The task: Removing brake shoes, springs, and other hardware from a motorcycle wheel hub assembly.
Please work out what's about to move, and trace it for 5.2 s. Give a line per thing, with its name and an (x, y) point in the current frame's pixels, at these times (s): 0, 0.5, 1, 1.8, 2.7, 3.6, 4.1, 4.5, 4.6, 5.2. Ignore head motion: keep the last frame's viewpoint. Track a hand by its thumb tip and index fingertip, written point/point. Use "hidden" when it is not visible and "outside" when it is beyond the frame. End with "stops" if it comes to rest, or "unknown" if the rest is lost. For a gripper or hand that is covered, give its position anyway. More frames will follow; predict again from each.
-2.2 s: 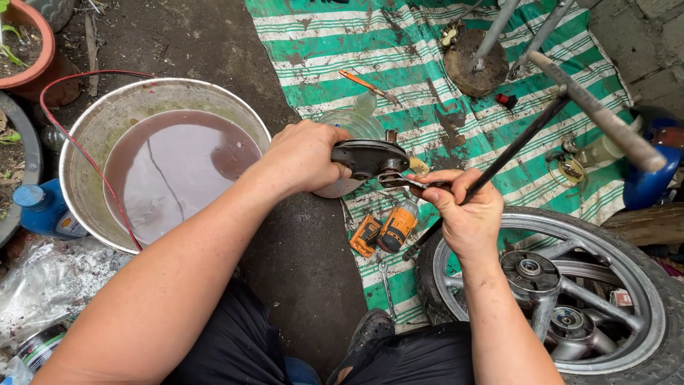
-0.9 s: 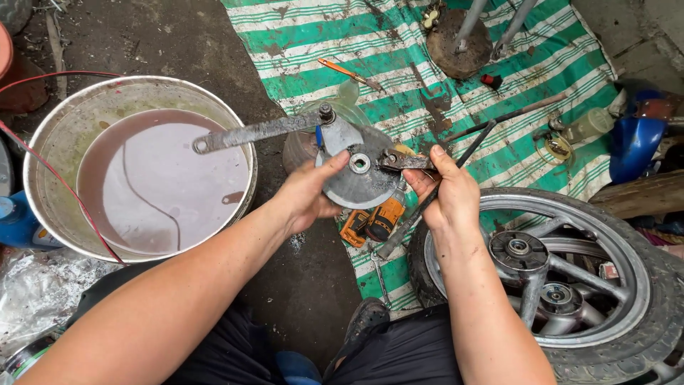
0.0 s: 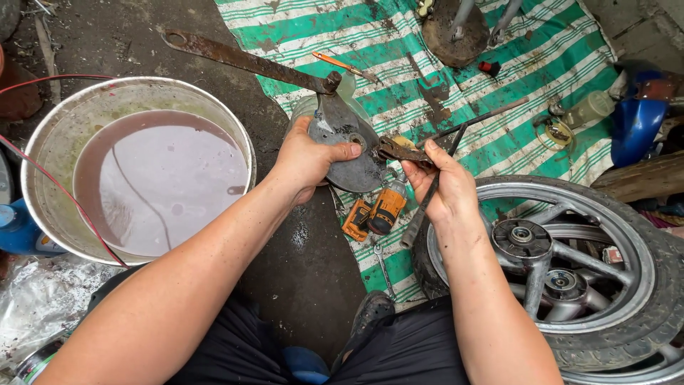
round metal brake backing plate with rusty arms: (349, 145) (337, 133) (347, 129) (348, 125) (340, 131) (350, 195) (352, 139) (357, 128) (357, 128) (332, 113)
T-handle socket wrench: (442, 171) (442, 162) (425, 147) (439, 147) (441, 146) (410, 168) (426, 164) (436, 152) (435, 152) (418, 178)
left hand: (362, 148)/(328, 122) (356, 141)/(313, 82) (368, 155)/(341, 87) (356, 153)/(343, 100) (340, 156)/(319, 125) (318, 236)/(355, 182) (324, 160)/(313, 92) (360, 158)/(356, 119) (355, 133)/(355, 112) (311, 99)/(319, 101)
right hand: (431, 142)/(429, 152) (418, 160)/(432, 173) (385, 183)/(417, 177) (395, 172)/(426, 180) (378, 181)/(417, 191) (425, 164)/(411, 186) (403, 154)/(418, 173) (404, 146)/(427, 168) (402, 144)/(426, 167) (384, 176)/(414, 187)

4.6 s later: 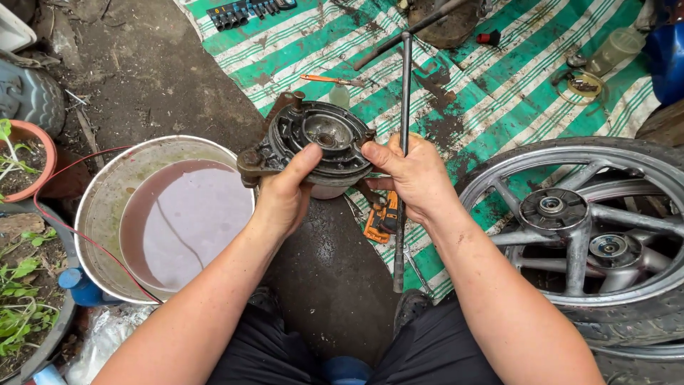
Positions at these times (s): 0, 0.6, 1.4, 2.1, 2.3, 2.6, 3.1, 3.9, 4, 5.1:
round metal brake backing plate with rusty arms: (321, 140) (294, 131) (295, 135) (292, 133) (284, 130) (257, 123) stops
T-handle socket wrench: (404, 145) (396, 173) (385, 186) (383, 190) (395, 178) (425, 172) (392, 197) (397, 190) (380, 200) (390, 200)
left hand: (314, 146)/(318, 125) (267, 124)/(281, 123) (275, 131)/(284, 129) (271, 126)/(276, 132) (258, 120)/(267, 125) (233, 115)/(242, 118) (235, 114)/(240, 119) (231, 114)/(241, 120) stops
right hand: (369, 145)/(400, 162) (361, 179)/(393, 184) (350, 180)/(375, 181) (349, 180)/(371, 183) (374, 153)/(370, 175) (406, 175)/(403, 165) (390, 205)/(383, 166) (394, 201)/(392, 161) (375, 210)/(368, 174) (387, 206)/(382, 169)

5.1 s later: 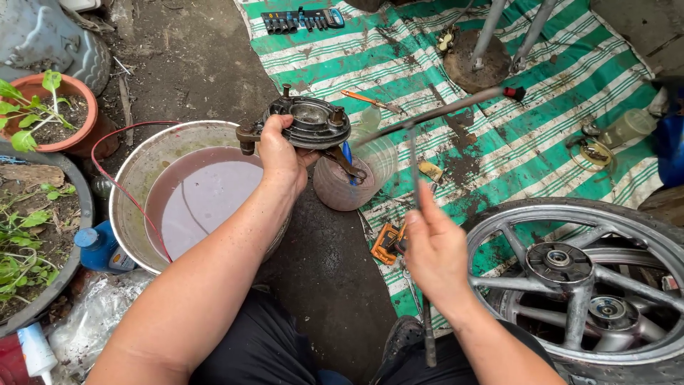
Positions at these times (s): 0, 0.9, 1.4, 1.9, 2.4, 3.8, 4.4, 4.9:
round metal brake backing plate with rusty arms: (306, 122) (334, 138) (339, 136) (292, 112) (284, 103) (366, 188) (377, 170) (357, 167)
T-handle socket wrench: (418, 214) (417, 202) (430, 193) (425, 200) (366, 165) (354, 137) hidden hidden
left hand: (285, 110)/(286, 120) (297, 123)/(316, 126) (298, 117)/(316, 121) (255, 98)/(270, 103) (259, 96)/(263, 96) (357, 197)/(317, 201) (360, 164)/(335, 173) (352, 150)/(339, 137)
right hand: (418, 218)/(419, 183) (375, 206)/(406, 210) (393, 198)/(420, 210) (418, 180)/(411, 191) (364, 145)/(361, 152) (402, 198)/(401, 214) (414, 193)/(402, 202) (400, 195)/(388, 207)

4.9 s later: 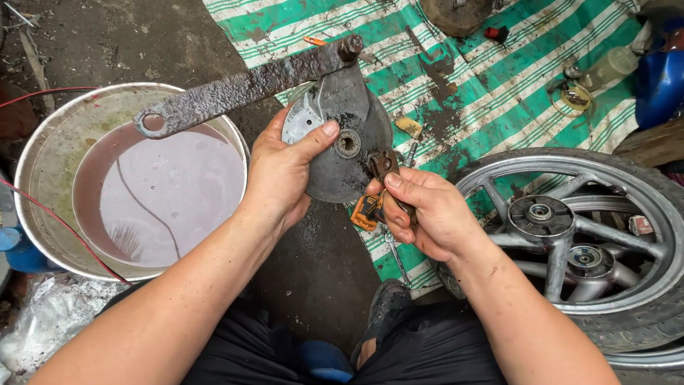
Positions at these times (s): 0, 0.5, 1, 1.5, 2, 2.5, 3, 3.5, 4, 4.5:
round metal brake backing plate with rusty arms: (340, 141) (340, 143) (337, 138) (339, 135) (338, 134) (340, 132) (340, 130) (332, 128) stops
left hand: (333, 121)/(315, 103) (331, 119)/(315, 102) (326, 112)/(307, 95) (324, 111)/(301, 95) (323, 112)/(307, 105) (322, 112)/(316, 111) (321, 112)/(316, 109) (313, 91)/(296, 86) (311, 88)/(299, 82) (309, 92)/(300, 82)
right hand: (392, 173)/(378, 188) (391, 176)/(381, 193) (390, 171)/(378, 189) (392, 167)/(376, 182) (393, 165)/(373, 176) (393, 159)/(371, 169) (394, 158)/(370, 167) (386, 163)/(368, 180) (383, 167)/(369, 186) (380, 174)/(370, 194)

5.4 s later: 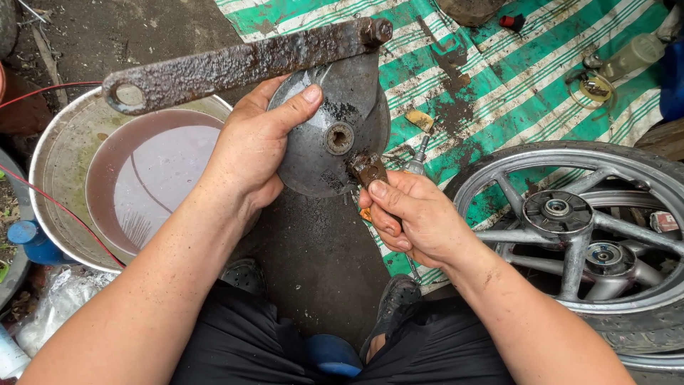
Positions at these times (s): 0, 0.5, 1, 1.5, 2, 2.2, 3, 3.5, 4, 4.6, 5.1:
round metal brake backing plate with rusty arms: (331, 133) (330, 134) (329, 138) (330, 141) (335, 140) (332, 140) (328, 148) (329, 144) (334, 141) (338, 138) (345, 141)
left hand: (309, 94)/(312, 82) (308, 93)/(310, 85) (325, 108)/(323, 120) (314, 82)/(314, 107) (315, 87)/(317, 107) (310, 85)/(317, 106) (335, 138)/(312, 110) (332, 129)/(297, 98) (341, 136)/(307, 97) (348, 134)/(317, 95) (352, 135)/(325, 101)
right hand: (374, 184)/(364, 202) (371, 187)/(363, 207) (369, 191)/(360, 209) (370, 188)/(362, 209) (371, 189)/(361, 208) (373, 186)/(363, 205) (386, 166)/(372, 187) (392, 163)/(384, 181) (399, 160)/(392, 178) (403, 161)/(394, 178) (409, 161)/(399, 178)

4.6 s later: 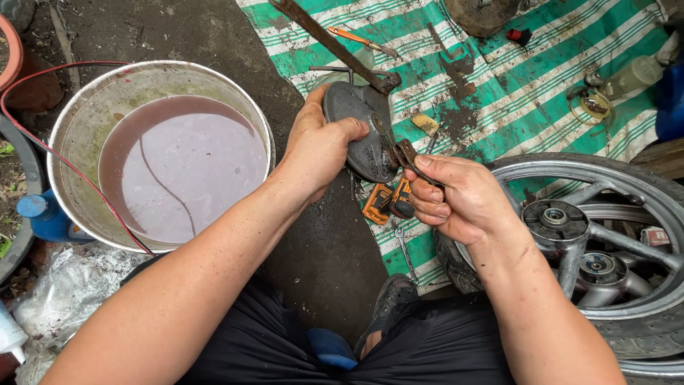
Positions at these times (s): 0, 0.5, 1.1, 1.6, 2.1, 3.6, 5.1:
round metal brake backing plate with rusty arms: (361, 132) (367, 135) (374, 126) (376, 126) (371, 120) (370, 106) (379, 95)
left hand: (372, 128)/(341, 90) (376, 129)/(348, 96) (380, 128)/(360, 85) (377, 128)/(356, 89) (367, 113)/(347, 91) (385, 104)/(355, 79) (374, 99)/(338, 59)
right hand: (422, 157)/(413, 173) (428, 158)/(418, 173) (433, 158)/(422, 174) (435, 156)/(424, 172) (426, 153)/(413, 170) (407, 150)/(386, 159) (389, 145)/(379, 163)

